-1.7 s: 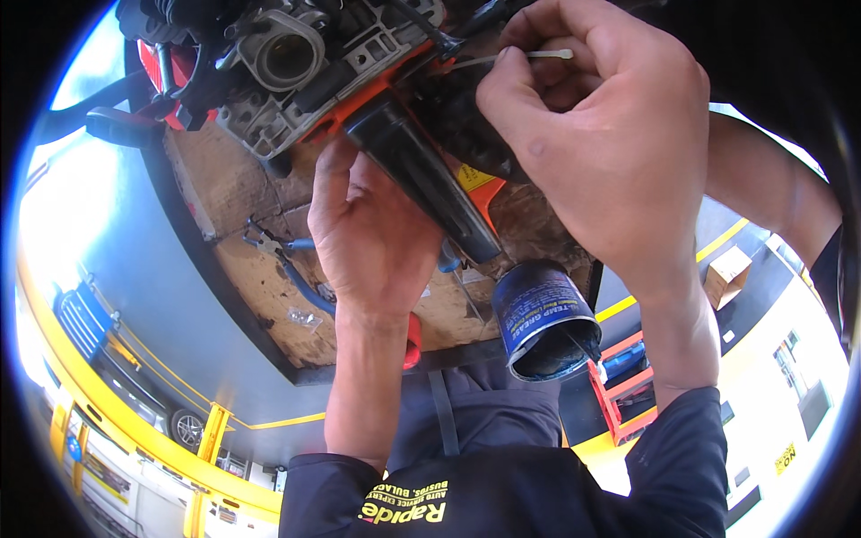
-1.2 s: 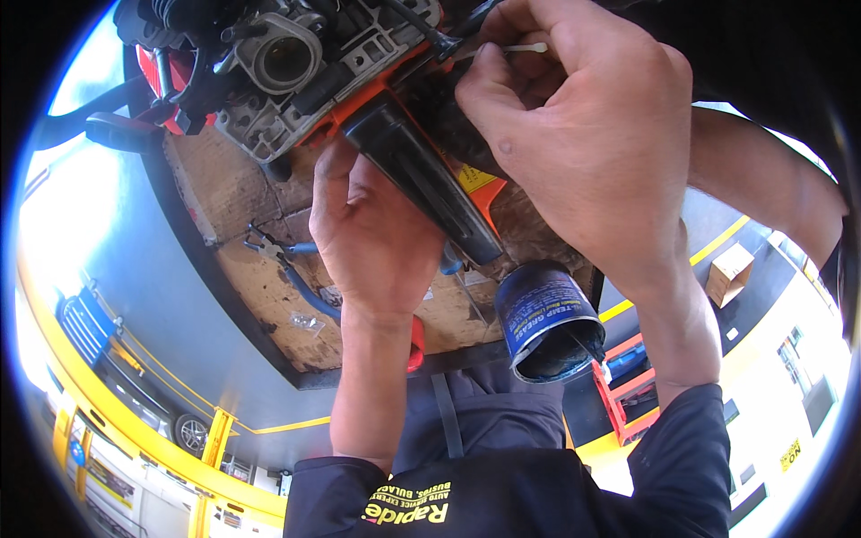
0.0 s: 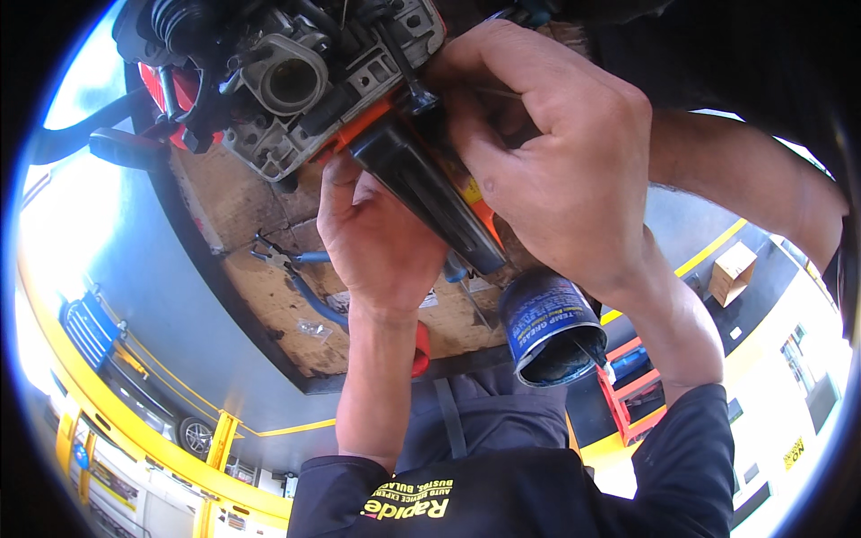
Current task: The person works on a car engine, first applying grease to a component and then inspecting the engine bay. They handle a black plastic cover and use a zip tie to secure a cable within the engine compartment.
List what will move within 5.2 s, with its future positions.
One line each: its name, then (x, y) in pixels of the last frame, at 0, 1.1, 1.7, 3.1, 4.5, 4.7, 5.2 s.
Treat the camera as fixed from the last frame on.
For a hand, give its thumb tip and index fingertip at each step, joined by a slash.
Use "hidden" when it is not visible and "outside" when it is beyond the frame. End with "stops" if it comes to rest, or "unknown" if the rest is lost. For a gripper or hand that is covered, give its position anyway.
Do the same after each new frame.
white zip tie: (492, 91) (475, 111) (480, 109) hidden hidden hidden hidden
left hand: (332, 157)/(398, 102) (336, 153)/(391, 98) (341, 158)/(391, 102) (338, 162)/(400, 111) (327, 161)/(391, 101) (330, 172)/(389, 119) (322, 163)/(390, 128)
right hand: (463, 88)/(440, 64) (460, 116)/(449, 85) (446, 103)/(436, 63) (474, 72)/(462, 48) (463, 92)/(450, 60) (459, 96)/(434, 71) (452, 103)/(431, 75)

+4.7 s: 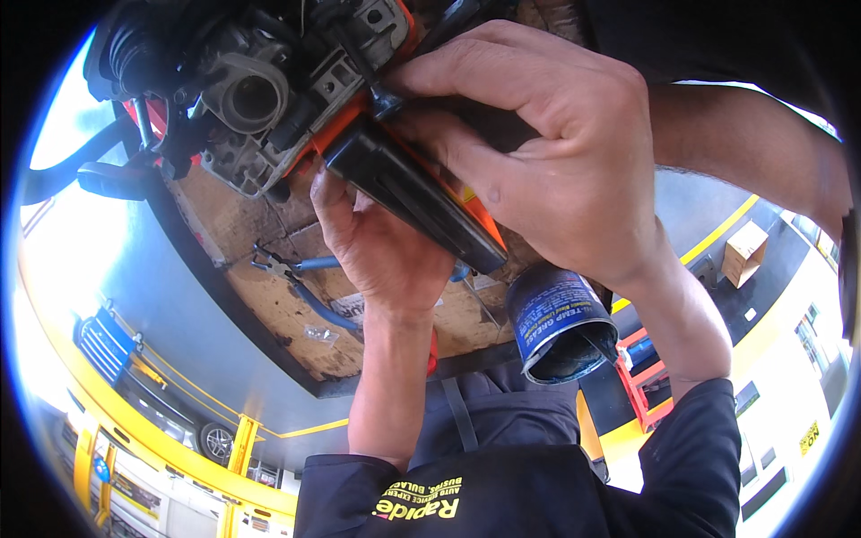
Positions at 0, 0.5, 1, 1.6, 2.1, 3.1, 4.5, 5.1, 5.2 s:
left hand: (319, 181)/(373, 121) (310, 172)/(375, 130) (315, 172)/(373, 113) (311, 182)/(369, 113) (312, 175)/(392, 95) (316, 177)/(370, 110) (373, 173)/(356, 122) (359, 120)/(361, 74) (361, 117)/(365, 71)
right hand: (440, 92)/(409, 68) (432, 99)/(406, 72) (447, 96)/(429, 61) (417, 115)/(402, 75) (391, 141)/(396, 94) (416, 104)/(409, 79) (443, 102)/(456, 102) (455, 111)/(474, 104) (456, 109)/(468, 98)

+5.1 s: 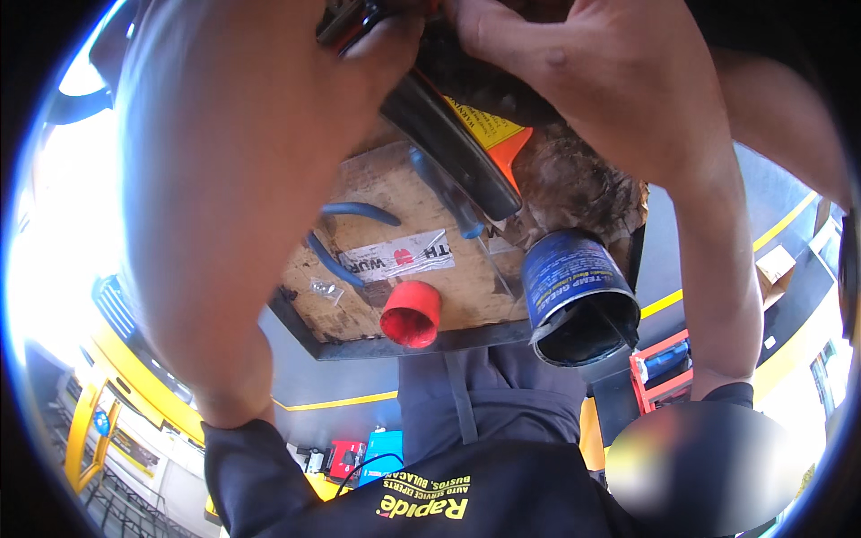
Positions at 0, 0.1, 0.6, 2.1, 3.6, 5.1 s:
white zip tie: hidden hidden (455, 3) (438, 8) (415, 19) hidden
left hand: (362, 41)/outside (365, 39)/outside (414, 19)/outside (367, 30)/(382, 1) (393, 33)/(383, 4) (383, 58)/(377, 21)
right hand: (446, 15)/(470, 20) (444, 12)/(464, 15) (532, 5)/outside outside/(460, 3) (464, 7)/(457, 12) (465, 38)/(479, 24)

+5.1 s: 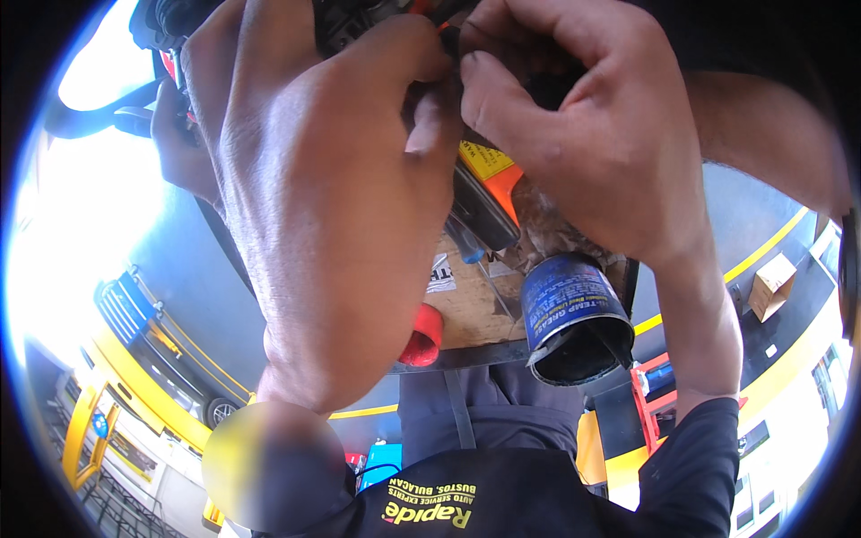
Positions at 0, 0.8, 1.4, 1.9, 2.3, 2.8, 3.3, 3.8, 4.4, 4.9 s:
white zip tie: hidden hidden (455, 67) (412, 58) (420, 56) (428, 76) (414, 78) (420, 68) (431, 73) (444, 76)
left hand: (392, 92)/(386, 55) (397, 73)/(397, 32) (326, 180)/(289, 146) (382, 160)/(382, 123) (396, 161)/(397, 122) (355, 179)/(330, 144) (416, 118)/(403, 70) (422, 92)/(305, 93) (435, 91)/(275, 107) (428, 83)/(274, 105)
right hand: (472, 83)/(486, 64) (470, 60)/(498, 54) (499, 59)/(513, 44) (445, 23)/(462, 33) (453, 18)/(457, 40) (458, 65)/(471, 49) (444, 54)/(465, 55) (454, 45)/(470, 45) (471, 63)/(478, 57) (474, 66)/(481, 59)

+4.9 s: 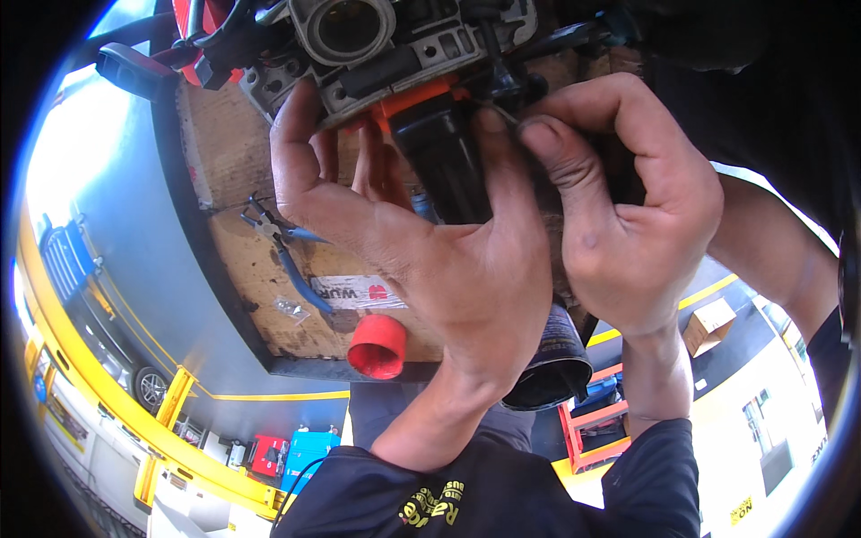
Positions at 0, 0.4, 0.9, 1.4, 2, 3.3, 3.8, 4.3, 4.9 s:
white zip tie: (509, 118) (512, 120) (575, 120) hidden hidden hidden hidden hidden hidden
left hand: (485, 117)/(307, 89) (486, 116)/(304, 95) (485, 115)/(309, 97) (484, 114)/(303, 98) (492, 113)/(306, 93) (491, 126)/(299, 100) (490, 117)/(306, 97) (491, 118)/(308, 92) (410, 186)/(371, 137)
right hand: (543, 120)/(554, 118) (548, 122)/(560, 123) (532, 116)/(528, 93) (530, 108)/(515, 88) (537, 102)/(519, 87) (557, 114)/(540, 88) (564, 122)/(539, 92) (551, 119)/(526, 93) (546, 97)/(523, 68)

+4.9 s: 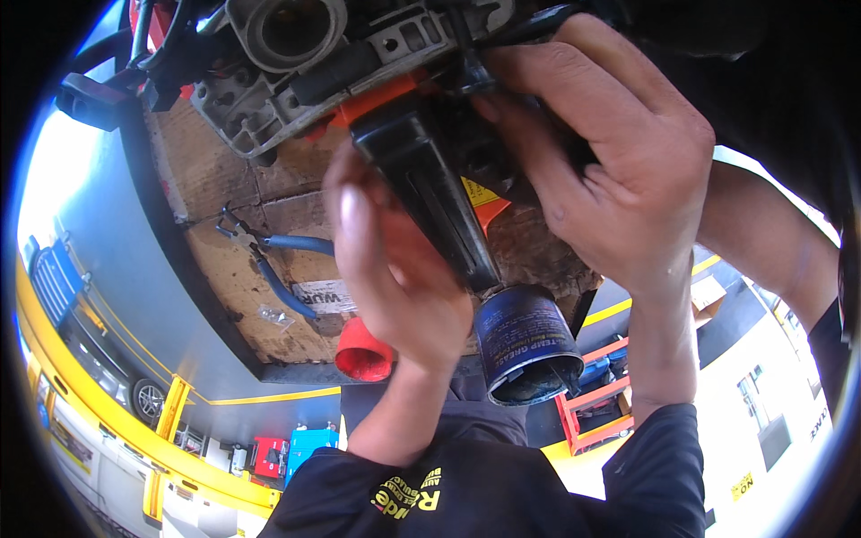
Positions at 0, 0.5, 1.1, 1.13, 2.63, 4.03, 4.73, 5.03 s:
left hand: (380, 190)/(340, 139) (396, 163)/(385, 119) (468, 122)/(432, 109) (465, 118)/(428, 105) (498, 259)/(380, 189) outside outside outside
right hand: (521, 88)/(494, 58) (489, 87)/(490, 50) (526, 100)/(504, 80) (523, 102)/(500, 81) (698, 213)/(690, 168) (687, 507)/(691, 496) (674, 513)/(679, 507) (673, 520)/(678, 513)

